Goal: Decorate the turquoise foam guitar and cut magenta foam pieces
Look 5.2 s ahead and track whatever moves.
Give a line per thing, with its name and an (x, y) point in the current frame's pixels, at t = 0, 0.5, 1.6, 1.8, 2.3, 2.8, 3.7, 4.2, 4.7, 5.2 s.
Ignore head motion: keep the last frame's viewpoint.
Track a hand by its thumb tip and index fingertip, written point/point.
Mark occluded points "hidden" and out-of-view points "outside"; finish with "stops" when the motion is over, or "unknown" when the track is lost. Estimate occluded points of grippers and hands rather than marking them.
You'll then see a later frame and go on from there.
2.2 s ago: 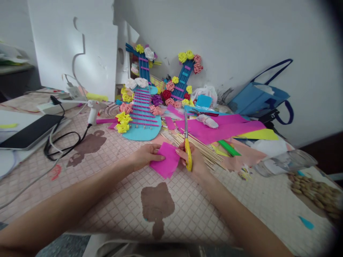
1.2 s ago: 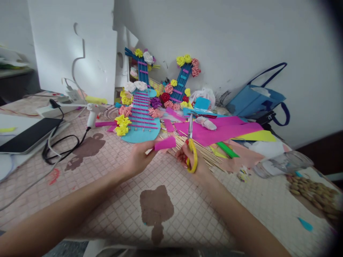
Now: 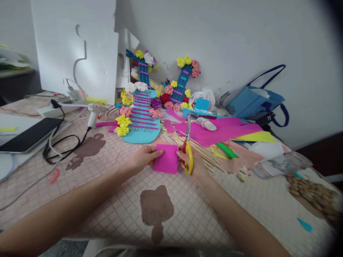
scissors with yellow and red handles: (188, 144) (188, 144) (198, 141) (194, 142) (192, 143) (187, 145) (173, 158) stops
small magenta square: (166, 158) (166, 159) (172, 151) (171, 147) (167, 147) (163, 140) (153, 125) stops
small magenta square: (166, 160) (166, 161) (156, 161) stops
left hand: (166, 152)/(162, 158) (167, 152)/(164, 157) (175, 143)/(174, 145) (170, 140)/(171, 140) (164, 140)/(170, 139) (157, 134)/(162, 131) (143, 121)/(148, 115) (143, 122)/(148, 115) (143, 120)/(148, 114) (142, 119)/(146, 112)
right hand: (177, 152)/(181, 150) (176, 152)/(181, 150) (186, 145)/(189, 148) (181, 151)/(187, 148) (178, 152)/(183, 150) (182, 150)/(180, 153) (171, 163)/(167, 168) stops

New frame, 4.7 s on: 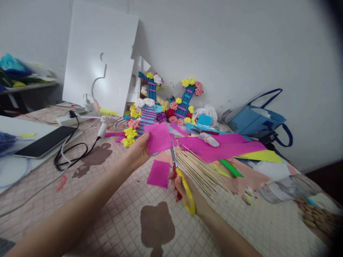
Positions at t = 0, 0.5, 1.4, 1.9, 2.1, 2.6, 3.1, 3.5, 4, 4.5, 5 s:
small magenta square: (158, 138) (158, 137) (158, 138) (159, 139) (160, 140) (161, 140) (162, 141) (162, 141) (162, 141) (165, 145) (166, 146)
left hand: (150, 134)/(155, 128) (150, 132)/(154, 127) (149, 133)/(154, 127) (151, 135)/(156, 132) (153, 136)/(157, 132) (154, 136)/(158, 133) (155, 136)/(158, 132) (155, 136)/(158, 132) (155, 136)/(159, 132) (158, 140)/(161, 135) (159, 141)/(162, 137)

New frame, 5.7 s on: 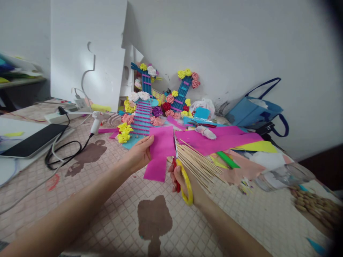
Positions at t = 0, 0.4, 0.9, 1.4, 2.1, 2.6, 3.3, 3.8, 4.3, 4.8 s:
scissors with yellow and red handles: (178, 163) (179, 162) (179, 161) (178, 161) (178, 161) (178, 161) (179, 159) (184, 158) (192, 147) (184, 156)
small magenta square: (162, 141) (163, 144) (163, 144) (163, 144) (163, 144) (163, 144) (162, 145) (156, 158) (154, 164) (153, 159)
left hand: (156, 138)/(159, 136) (157, 139)/(160, 138) (157, 139)/(160, 138) (157, 139)/(161, 139) (157, 139)/(160, 139) (157, 139)/(160, 139) (156, 139)/(160, 138) (154, 157)/(152, 158) (150, 153)/(148, 150) (161, 182)/(163, 180)
right hand: (174, 165)/(170, 173) (176, 164)/(171, 171) (175, 164)/(171, 171) (174, 164)/(172, 171) (173, 164)/(172, 171) (169, 164)/(172, 172) (179, 159)/(175, 172) (188, 151)/(179, 168) (188, 152)/(192, 154) (185, 162)/(190, 154)

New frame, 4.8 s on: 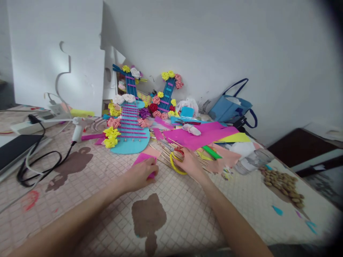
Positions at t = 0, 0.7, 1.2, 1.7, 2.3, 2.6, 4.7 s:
large magenta sheet: (202, 135) (202, 135) (202, 135) (202, 135) (198, 134) (198, 134) (135, 217)
small white wrapped roll: (192, 129) (192, 129) (192, 129) (191, 128) (191, 124) (193, 121) (199, 128)
left hand: (153, 181)/(154, 179) (145, 147)/(136, 156) (147, 159)/(144, 159) (156, 151)/(155, 150) (172, 134)/(168, 130) (172, 130)/(169, 128) (89, 165)/(86, 163)
right hand: (175, 160)/(179, 152) (177, 157)/(178, 151) (184, 152)/(184, 150) (193, 132)/(194, 129) (190, 124)/(193, 124) (192, 121)/(195, 121) (183, 163)/(183, 163)

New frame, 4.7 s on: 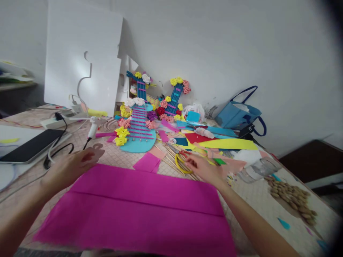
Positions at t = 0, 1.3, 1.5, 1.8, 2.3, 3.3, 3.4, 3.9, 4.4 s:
scissors with yellow and red handles: (180, 158) (161, 188) stops
bunch of wooden skewers: (177, 160) (178, 156) (177, 153) (176, 151) (180, 144) (205, 130) (198, 136) (176, 145) (176, 139)
left hand: (102, 159)/(100, 157) (159, 192)/(172, 187) (159, 194)/(172, 187) (157, 195)/(170, 187) (158, 197)/(171, 187) (157, 197)/(169, 188) (157, 196)/(169, 187) (156, 195)/(168, 189) (156, 195)/(166, 191)
right hand: (186, 165)/(186, 166) (176, 164)/(181, 147) (178, 162)/(180, 148) (181, 160)/(177, 149) (182, 148)/(177, 140) (197, 130)/(197, 130) (194, 136)/(194, 135) (177, 147)/(177, 145) (176, 142)/(176, 138)

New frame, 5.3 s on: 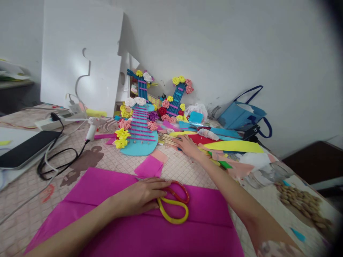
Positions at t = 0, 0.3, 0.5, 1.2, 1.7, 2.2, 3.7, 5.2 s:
scissors with yellow and red handles: (163, 197) (163, 197) (163, 197) (163, 197) (163, 197) (163, 195) (180, 196) (180, 196)
small magenta square: (148, 167) (148, 167) (148, 167) (148, 167) (151, 168) (152, 168) (171, 152) hidden
small magenta square: (151, 170) (151, 170) (151, 170) (151, 170) (153, 171) (152, 171) (169, 160) (169, 160)
bunch of wooden skewers: (176, 141) (176, 141) (176, 141) (184, 145) (184, 145) (184, 145) (180, 136) (177, 131)
small peach paper piece: (159, 156) (159, 156) (159, 156) (167, 150) (173, 143) (173, 143) hidden hidden
left hand: (161, 204)/(173, 199) (161, 205)/(171, 199) (160, 203)/(172, 196) (145, 174)/(150, 169) (145, 163)/(143, 158) (149, 166)/(146, 157) (175, 141)/(179, 139) unknown
right hand: (178, 145)/(172, 140) (177, 146)/(171, 140) (175, 147)/(171, 142) (173, 149)/(174, 150) (185, 131)/(184, 131) (170, 211)/(169, 191) (185, 147)/(179, 140) (184, 141)/(179, 133)

